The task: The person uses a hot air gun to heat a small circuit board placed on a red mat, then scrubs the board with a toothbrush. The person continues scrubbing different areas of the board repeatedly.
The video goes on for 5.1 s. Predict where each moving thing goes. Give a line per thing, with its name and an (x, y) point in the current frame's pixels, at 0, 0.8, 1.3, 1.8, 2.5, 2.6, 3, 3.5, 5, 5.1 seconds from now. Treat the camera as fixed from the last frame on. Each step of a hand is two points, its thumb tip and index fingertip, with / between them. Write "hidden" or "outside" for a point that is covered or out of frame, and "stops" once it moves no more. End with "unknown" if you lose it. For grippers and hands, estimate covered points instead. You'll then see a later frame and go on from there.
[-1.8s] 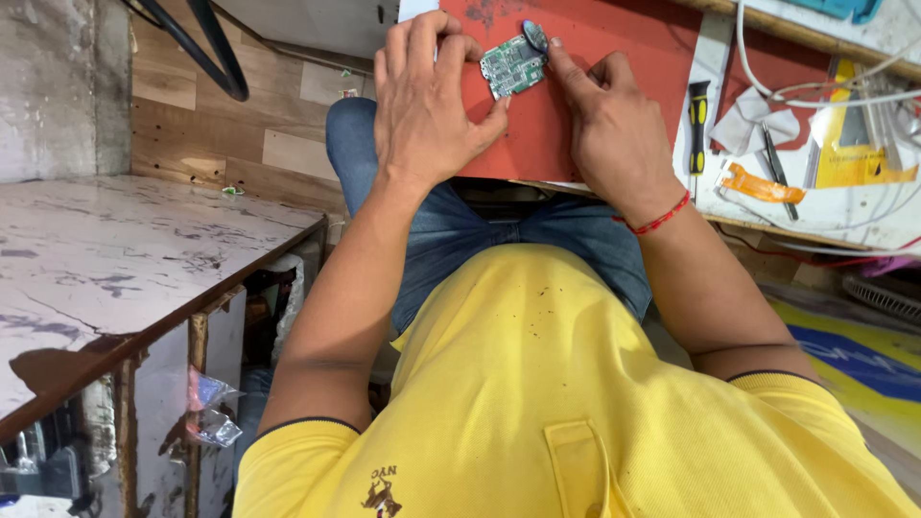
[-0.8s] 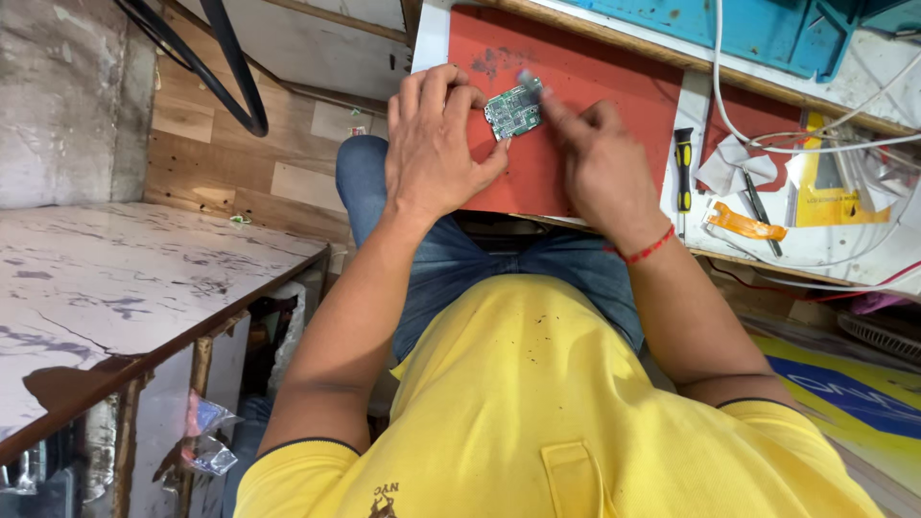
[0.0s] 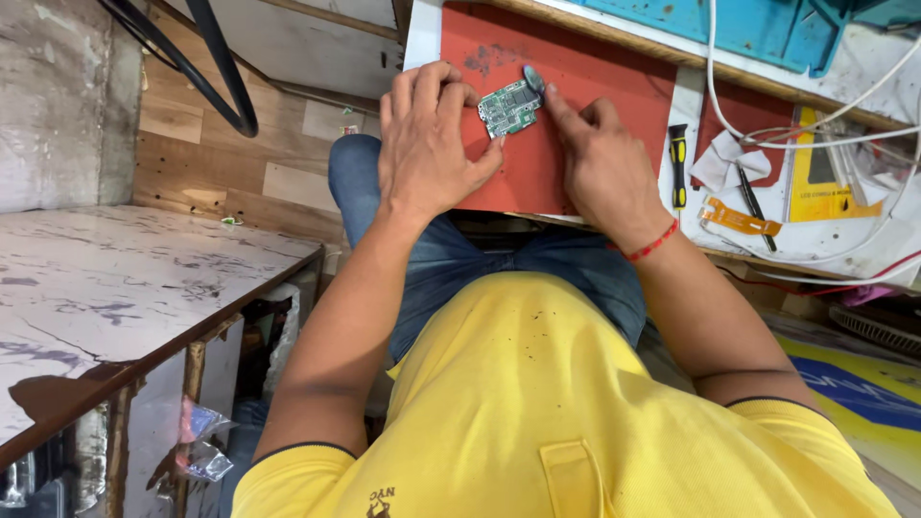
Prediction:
toothbrush: (535, 81) (524, 78) (536, 106) (503, 119) (505, 112) (517, 87) (502, 112) (499, 122) (529, 75) (502, 106)
right hand: (573, 148)/(545, 100) (566, 158)/(541, 104) (562, 148)/(542, 102) (553, 164)/(526, 119) (558, 149)/(525, 105) (554, 145)/(527, 104) (561, 154)/(525, 109) (555, 156)/(519, 113) (564, 136)/(536, 94) (562, 146)/(528, 105)

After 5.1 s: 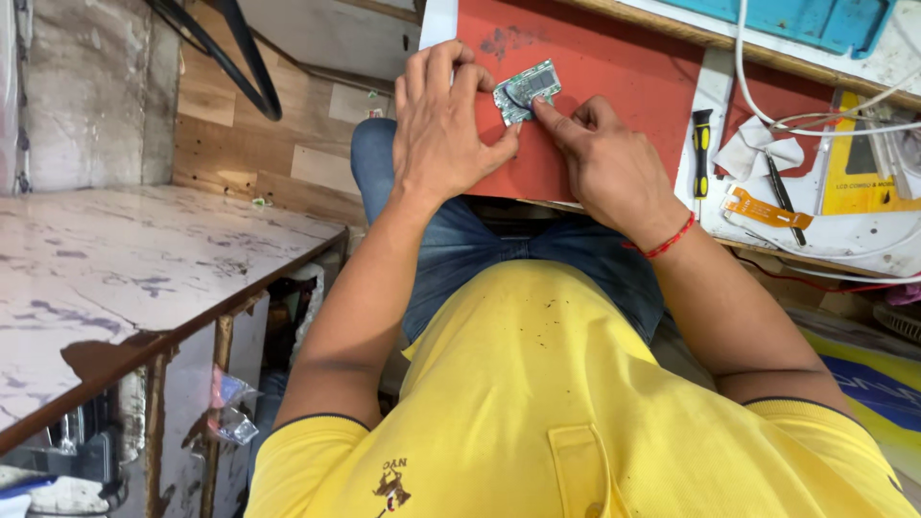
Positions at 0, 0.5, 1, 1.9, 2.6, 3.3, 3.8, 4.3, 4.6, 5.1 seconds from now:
toothbrush: (518, 96) (522, 130) (512, 125) (533, 78) (536, 85) (524, 116) (520, 104) (524, 108) (539, 76) (549, 61)
small green circuit board: (527, 91) (534, 119) (532, 112) (521, 103) (525, 112) (533, 107) (536, 93) (535, 96) (527, 101) (533, 93)
left hand: (510, 129)/(483, 89) (517, 155)/(493, 110) (514, 151)/(489, 109) (512, 139)/(486, 99) (514, 146)/(493, 102) (515, 147)/(490, 105) (515, 137)/(490, 98) (516, 135)/(491, 99) (516, 141)/(490, 101) (518, 133)/(493, 94)
right hand: (578, 138)/(545, 96) (579, 161)/(534, 113) (576, 169)/(539, 125) (576, 154)/(544, 104) (574, 149)/(550, 103) (573, 151)/(542, 109) (576, 143)/(544, 102) (585, 150)/(548, 105) (585, 146)/(553, 99) (590, 138)/(555, 91)

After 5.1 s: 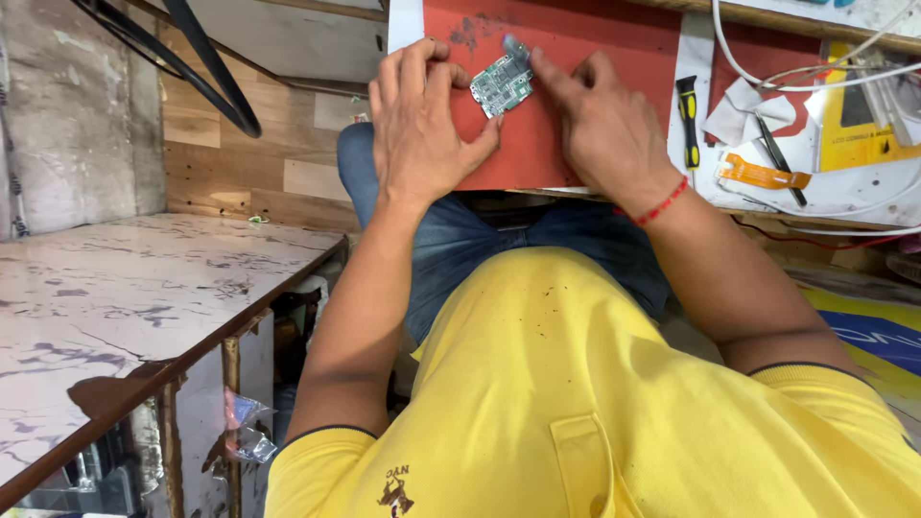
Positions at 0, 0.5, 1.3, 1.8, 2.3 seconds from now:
toothbrush: (517, 49) (501, 58) (496, 109) (538, 61) (498, 91)
left hand: (494, 125)/(464, 88) (492, 129)/(462, 92) (490, 122)/(453, 70) (492, 125)/(465, 86) (485, 123)/(458, 87)
right hand: (567, 122)/(527, 79) (558, 131)/(520, 91) (546, 143)/(504, 101) (580, 125)/(556, 77) (562, 134)/(526, 93)

